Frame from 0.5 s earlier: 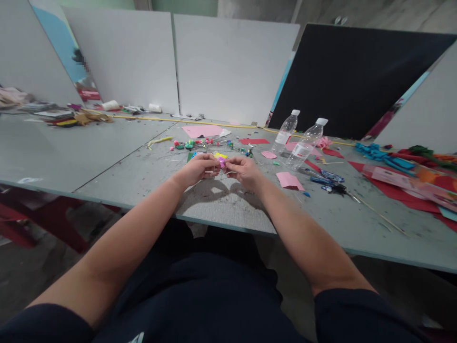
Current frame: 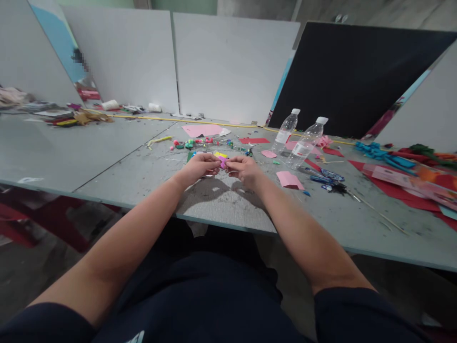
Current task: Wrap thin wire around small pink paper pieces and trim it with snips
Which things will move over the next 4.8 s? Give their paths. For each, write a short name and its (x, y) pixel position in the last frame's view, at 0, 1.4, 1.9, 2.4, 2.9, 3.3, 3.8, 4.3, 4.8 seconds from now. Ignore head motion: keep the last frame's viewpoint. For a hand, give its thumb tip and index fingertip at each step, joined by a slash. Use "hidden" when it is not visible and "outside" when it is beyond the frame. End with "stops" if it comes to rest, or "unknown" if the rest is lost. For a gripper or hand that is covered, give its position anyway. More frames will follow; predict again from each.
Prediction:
left hand: (223, 164)/(219, 164) (228, 172)/(219, 170) (227, 174)/(221, 171) (225, 164)/(216, 163) (225, 166)/(217, 165) (225, 167)/(217, 165) (225, 168)/(220, 164) (225, 171)/(221, 169) (224, 167)/(218, 164)

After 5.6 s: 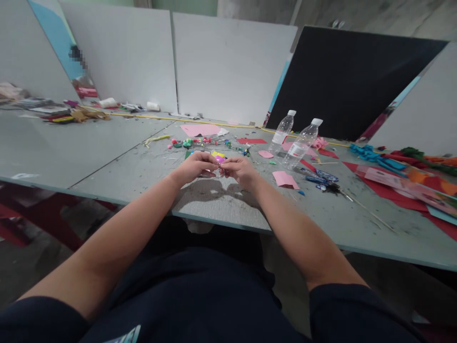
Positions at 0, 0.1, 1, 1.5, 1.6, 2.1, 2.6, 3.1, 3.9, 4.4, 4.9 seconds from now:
right hand: (220, 166)/(221, 168) (220, 163)/(221, 166) (219, 160)/(224, 158) (219, 162)/(218, 164) (218, 162)/(218, 164) (215, 161)/(217, 166) (217, 160)/(220, 168) (216, 165)/(218, 163) (219, 163)/(222, 166) (220, 158)/(222, 161) (219, 162)/(218, 165)

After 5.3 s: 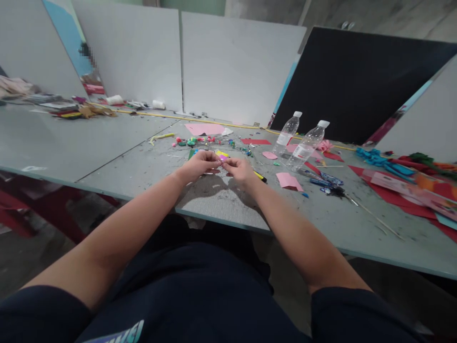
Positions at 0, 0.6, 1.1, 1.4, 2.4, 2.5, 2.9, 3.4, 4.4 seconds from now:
yellow and black snips: (260, 177) (260, 177) (260, 177) (260, 177) (241, 164) (242, 167) (243, 164) (223, 154) (219, 156)
thin metal wire: (221, 163) (219, 163) (220, 159) (221, 162) (217, 163) (216, 163) (216, 164) (209, 148) (206, 142)
left hand: (225, 165)/(219, 163) (225, 164)/(218, 163) (224, 163)/(217, 162) (225, 161)/(217, 162) (221, 164)/(218, 162) (219, 164)/(218, 162) (219, 162)/(217, 160) (209, 145)/(210, 147) (206, 140)/(202, 141)
right hand: (217, 164)/(220, 167) (219, 168)/(218, 165) (222, 158)/(222, 164) (218, 156)/(221, 163) (235, 167)/(246, 164) (240, 176)/(248, 169) (247, 175)/(248, 172) (222, 164)/(225, 162) (221, 168)/(227, 164)

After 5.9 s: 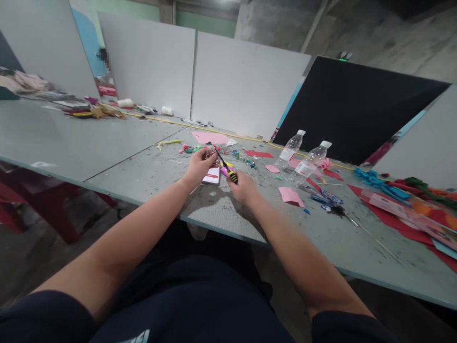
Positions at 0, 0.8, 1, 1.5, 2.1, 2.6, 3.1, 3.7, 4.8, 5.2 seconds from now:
yellow and black snips: (228, 170) (230, 167) (230, 168) (232, 164) (254, 173) (275, 188) stops
thin metal wire: (215, 151) (214, 152) (214, 152) (217, 151) (217, 158) (211, 153) (217, 161) (219, 165) (230, 173) (230, 174)
left hand: (218, 155)/(214, 155) (218, 154)/(216, 156) (219, 154)/(216, 156) (219, 152)/(218, 157) (218, 160)/(216, 164) (214, 153)/(212, 158) (219, 162)/(217, 166) (220, 166)/(221, 168) (227, 171)/(225, 170) (229, 171)/(227, 170)
right hand: (228, 179)/(229, 179) (234, 178)/(237, 175) (235, 179)/(238, 175) (233, 175)/(240, 174) (246, 179)/(251, 173) (216, 200)/(222, 204) (200, 230)/(206, 217) (202, 207)/(205, 208) (232, 167)/(240, 168) (230, 169)/(237, 171)

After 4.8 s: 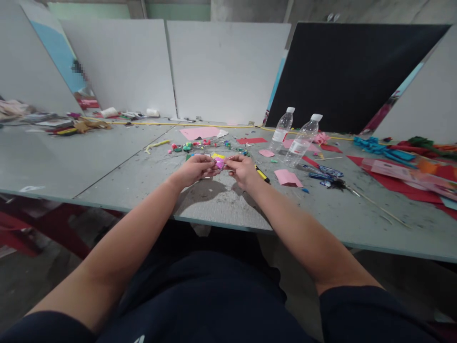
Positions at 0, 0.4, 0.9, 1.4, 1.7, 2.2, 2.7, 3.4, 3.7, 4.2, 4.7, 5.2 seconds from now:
left hand: (216, 165)/(214, 163) (218, 164)/(216, 164) (221, 167)/(220, 162) (220, 176)/(218, 170) (221, 175)/(220, 174) (222, 176)/(217, 174) (223, 176)/(219, 173) (221, 176)/(218, 179) stops
right hand: (221, 160)/(229, 160) (219, 162)/(226, 163) (216, 164)/(224, 162) (213, 168)/(222, 165) (213, 166)/(223, 164) (216, 164)/(222, 166) (218, 164)/(224, 166) (218, 166)/(223, 166) (216, 165)/(223, 166) (222, 160)/(226, 167) (218, 163)/(225, 168) (217, 161)/(225, 168)

